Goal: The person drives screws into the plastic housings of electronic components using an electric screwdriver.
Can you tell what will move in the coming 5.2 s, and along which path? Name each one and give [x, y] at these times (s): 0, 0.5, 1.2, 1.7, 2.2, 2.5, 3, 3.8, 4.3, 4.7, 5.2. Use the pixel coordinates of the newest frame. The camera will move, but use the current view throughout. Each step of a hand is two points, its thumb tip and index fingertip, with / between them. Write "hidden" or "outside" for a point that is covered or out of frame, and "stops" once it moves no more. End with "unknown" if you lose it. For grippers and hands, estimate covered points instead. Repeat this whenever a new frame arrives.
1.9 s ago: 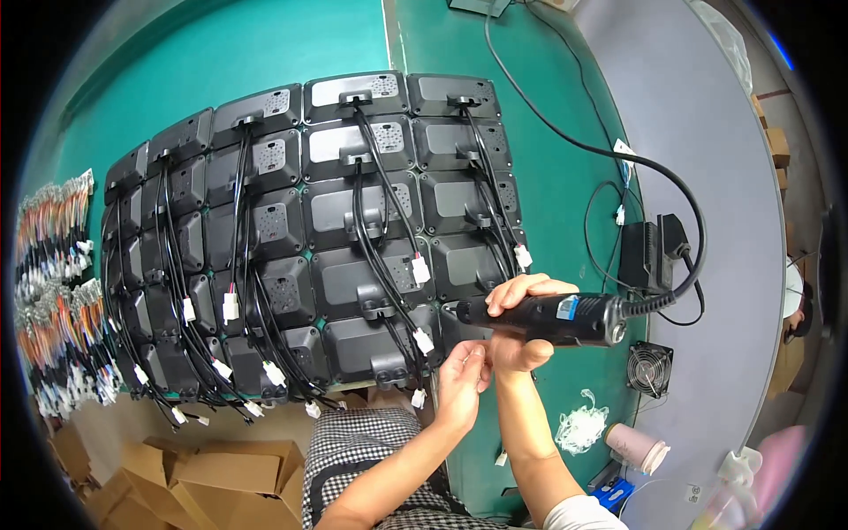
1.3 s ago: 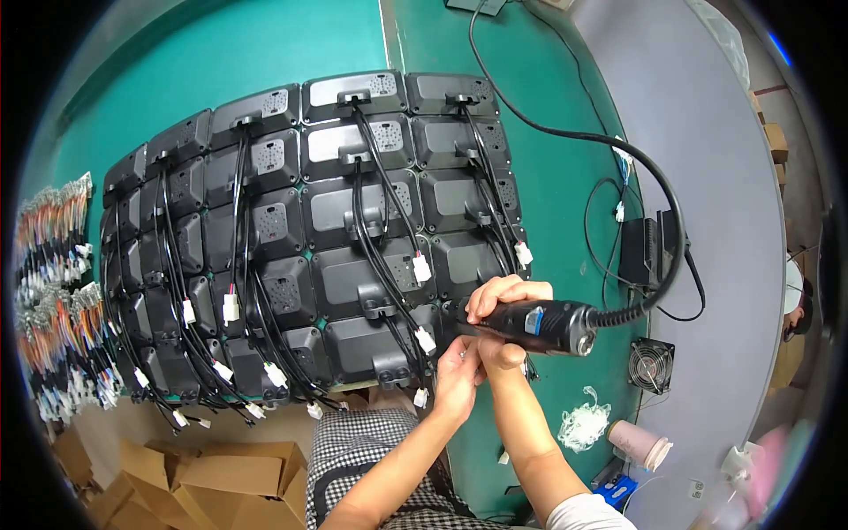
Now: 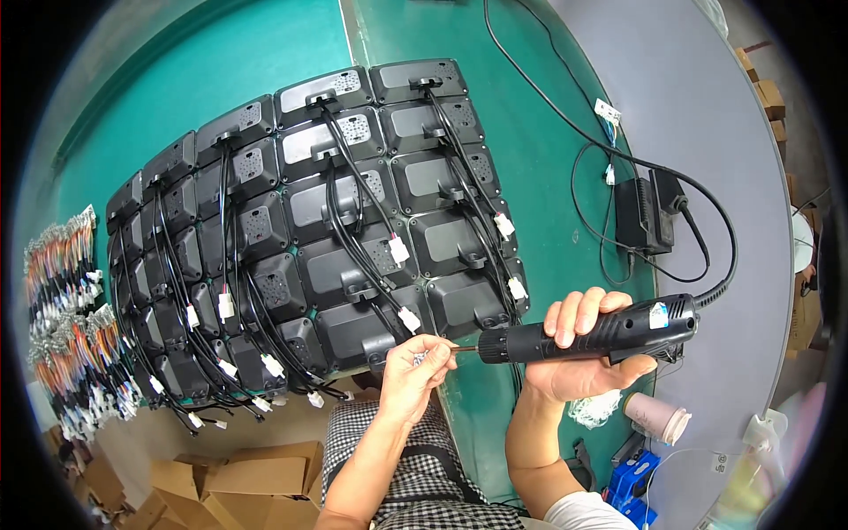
black electric screwdriver: [590, 334] [584, 338] [553, 349] [510, 374] [506, 356] [618, 289] [570, 228] [485, 177] [465, 215] [535, 206] [542, 240]
handful of small silver screws: [419, 358] [419, 359] hidden hidden [453, 293] [414, 291] [381, 280] [346, 307] [327, 277] [344, 286] [384, 317]
left hand: [445, 347]/[454, 346] [443, 343]/[451, 354] [421, 309]/[439, 309] [482, 288]/[489, 297] [479, 281]/[482, 294] [443, 279]/[450, 280] [410, 260]/[421, 279] [357, 268]/[373, 263] [344, 262]/[356, 270] [368, 270]/[377, 266] [377, 275]/[405, 306]
right hand: [655, 372]/[613, 297] [648, 379]/[610, 305] [579, 401]/[561, 320] [512, 386]/[508, 353] [507, 375]/[500, 334] [674, 359]/[632, 257] [665, 276]/[595, 180] [474, 203]/[489, 158] [450, 252]/[464, 187] [626, 243]/[555, 161] [619, 296]/[557, 209]

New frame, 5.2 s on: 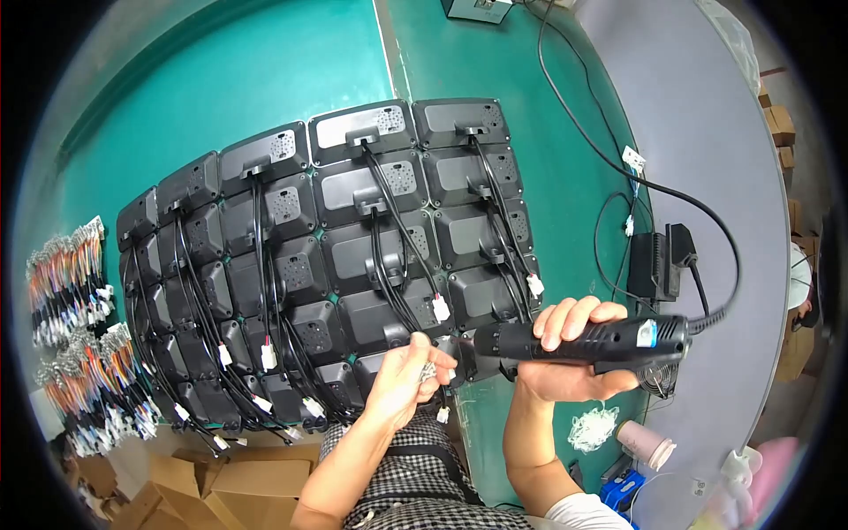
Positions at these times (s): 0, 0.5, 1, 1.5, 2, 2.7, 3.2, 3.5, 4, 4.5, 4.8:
black electric screwdriver: [583, 341] [551, 352] [536, 361] [609, 262] [584, 215] [576, 210] [577, 208] [574, 208] [581, 208] [577, 215] [572, 198]
handful of small silver screws: [428, 372] [376, 350] [384, 341] [413, 312] [390, 265] [387, 257] [393, 258] [387, 258] [387, 261] [386, 264] [360, 267]
left hand: [423, 335]/[447, 361] [393, 336]/[406, 333] [402, 326]/[412, 330] [418, 278]/[440, 273] [415, 252]/[426, 253] [415, 244]/[424, 257] [417, 248]/[420, 254] [418, 250]/[423, 257] [416, 246]/[429, 250] [419, 249]/[428, 252] [389, 245]/[400, 242]
right hand: [633, 394]/[599, 312] [543, 392]/[546, 323] [516, 400]/[527, 335] [681, 316]/[626, 230] [660, 260]/[594, 184] [655, 250]/[588, 181] [658, 248]/[590, 179] [653, 243]/[588, 179] [658, 243]/[598, 176] [656, 250]/[597, 181] [639, 234]/[585, 167]

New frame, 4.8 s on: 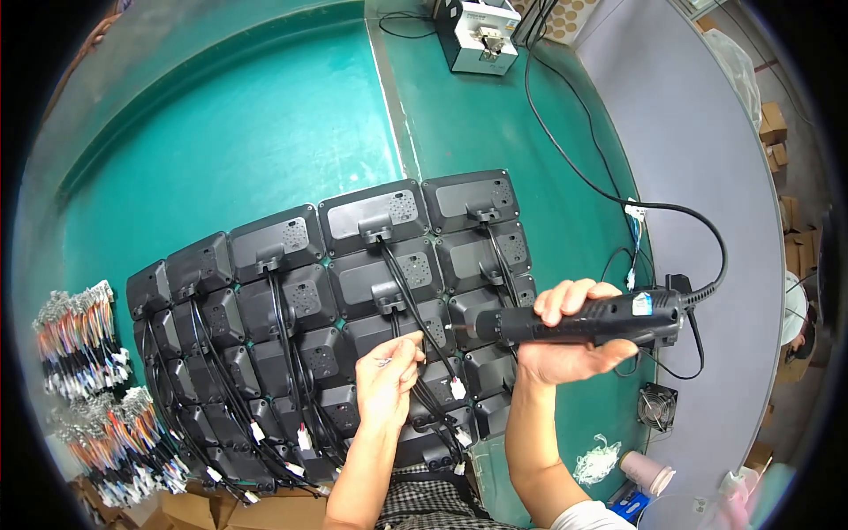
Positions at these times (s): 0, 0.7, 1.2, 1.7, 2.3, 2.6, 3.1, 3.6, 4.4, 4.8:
black electric screwdriver: [580, 321] [525, 294] [535, 280] [577, 346] [571, 365] [549, 373] [533, 380] [595, 323] [573, 273] [551, 233]
handful of small silver screws: [384, 362] [374, 363] [387, 360] [408, 366] [413, 396] [381, 373] [378, 373] [397, 343] [393, 313] [365, 311]
left hand: [410, 342]/[419, 335] [395, 345]/[404, 341] [412, 348]/[418, 341] [433, 351]/[442, 357] [416, 365]/[438, 378] [397, 359]/[409, 359] [396, 355]/[409, 355] [417, 321]/[427, 328] [417, 292]/[430, 294] [385, 282]/[401, 280]
right hand: [635, 355]/[595, 287] [512, 326]/[519, 267] [549, 310]/[532, 261] [638, 377]/[594, 315] [594, 408]/[579, 340] [547, 411]/[547, 345] [521, 419]/[527, 351] [645, 357]/[605, 293] [637, 313]/[584, 239] [591, 269]/[557, 209]

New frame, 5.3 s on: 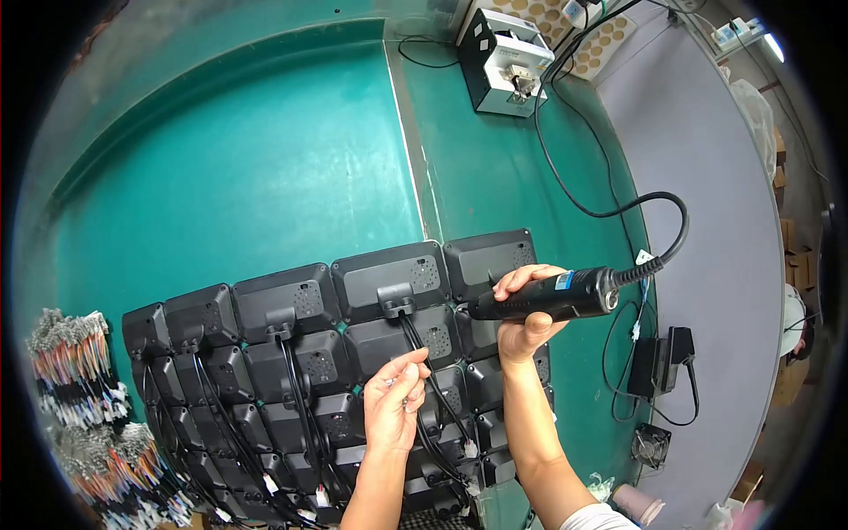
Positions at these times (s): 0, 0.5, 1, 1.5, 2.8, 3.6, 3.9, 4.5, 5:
black electric screwdriver: [546, 297] [548, 315] [596, 350] [596, 369] [565, 345] [615, 302] [608, 290] [588, 283] [583, 283]
handful of small silver screws: [404, 399] [397, 383] [422, 379] [426, 384] [414, 415] [417, 365] [420, 355] [423, 347] [400, 324]
left hand: [413, 365]/[422, 353] [419, 369]/[424, 365] [451, 370]/[452, 371] [452, 368]/[455, 394] [417, 377]/[428, 373] [437, 332]/[441, 318] [439, 319]/[449, 315] [427, 303]/[445, 319] [430, 307]/[441, 316]
right hand: [538, 326]/[541, 272] [551, 341]/[539, 284] [662, 376]/[617, 320] [659, 396]/[619, 337] [573, 370]/[557, 325] [679, 337]/[623, 269] [674, 325]/[618, 259] [657, 314]/[600, 252] [652, 322]/[595, 253]

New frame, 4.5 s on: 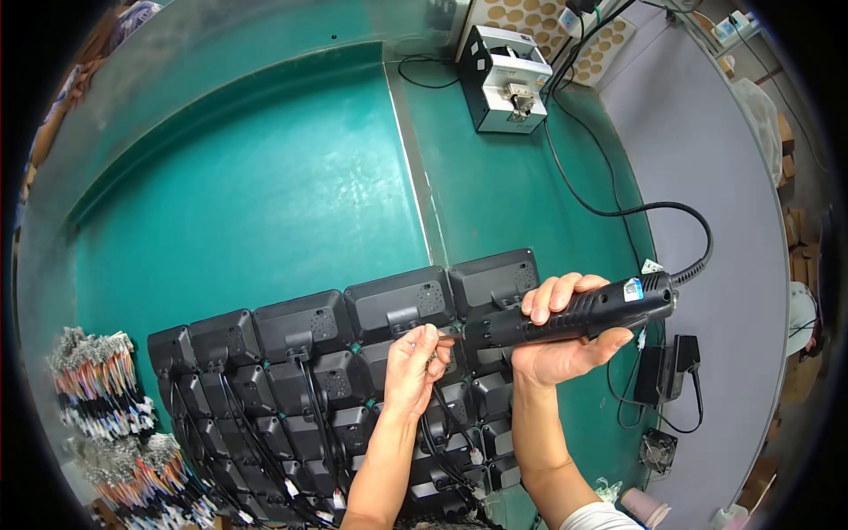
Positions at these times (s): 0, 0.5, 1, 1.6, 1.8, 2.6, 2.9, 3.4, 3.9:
black electric screwdriver: [571, 315] [567, 315] [526, 240] [506, 239] [501, 247] [575, 320] [574, 329] [552, 323] [534, 327]
handful of small silver screws: [427, 367] [405, 347] [400, 369] [395, 358] [392, 358] [409, 354] [410, 360] [413, 378] [381, 368]
left hand: [430, 327]/[447, 341] [432, 331]/[443, 338] [401, 334]/[412, 325] [388, 333]/[399, 337] [384, 334]/[398, 340] [432, 345]/[435, 337] [435, 344]/[446, 343] [409, 352]/[426, 344] [391, 350]/[404, 353]
right hand: [637, 345]/[584, 285] [631, 352]/[580, 285] [518, 259]/[519, 221] [489, 260]/[500, 224] [476, 270]/[489, 230] [647, 353]/[593, 290] [639, 363]/[587, 300] [548, 358]/[551, 292] [528, 361]/[534, 300]

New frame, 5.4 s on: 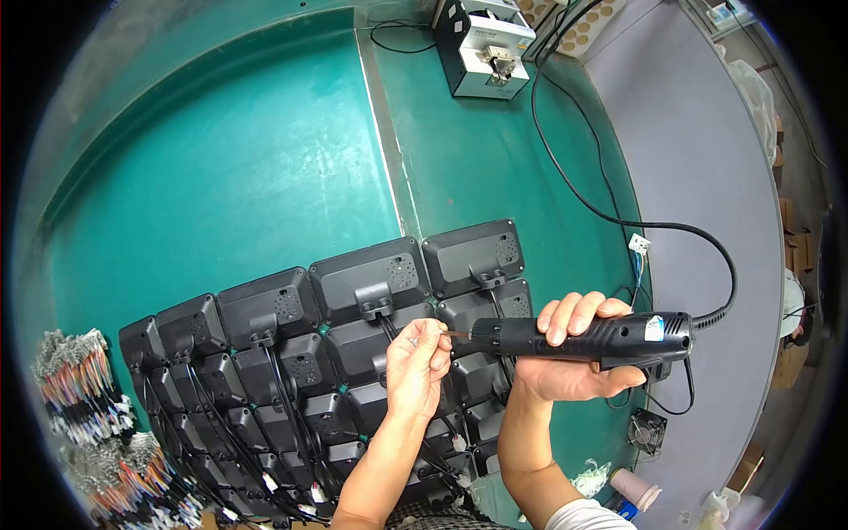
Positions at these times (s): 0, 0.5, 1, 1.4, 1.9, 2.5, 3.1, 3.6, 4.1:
black electric screwdriver: [583, 338] [584, 338] [560, 308] [520, 303] [506, 313] [554, 308] [543, 302] [508, 202] [480, 204]
handful of small silver screws: [413, 342] [412, 341] [381, 356] [372, 375] [354, 348] [373, 343] [357, 331] [346, 321] hidden
left hand: [429, 323]/[441, 327] [430, 323]/[441, 326] [396, 332]/[409, 326] [368, 333]/[381, 324] [365, 330]/[378, 333] [387, 320]/[402, 328] [387, 316]/[402, 328] [338, 279]/[351, 275] [345, 271]/[359, 273]
right hand: [643, 390]/[610, 307] [642, 390]/[612, 305] [578, 353]/[563, 276] [507, 344]/[521, 269] [489, 358]/[498, 277] [632, 349]/[565, 270] [618, 342]/[556, 265] [503, 221]/[499, 175] [469, 230]/[469, 183]

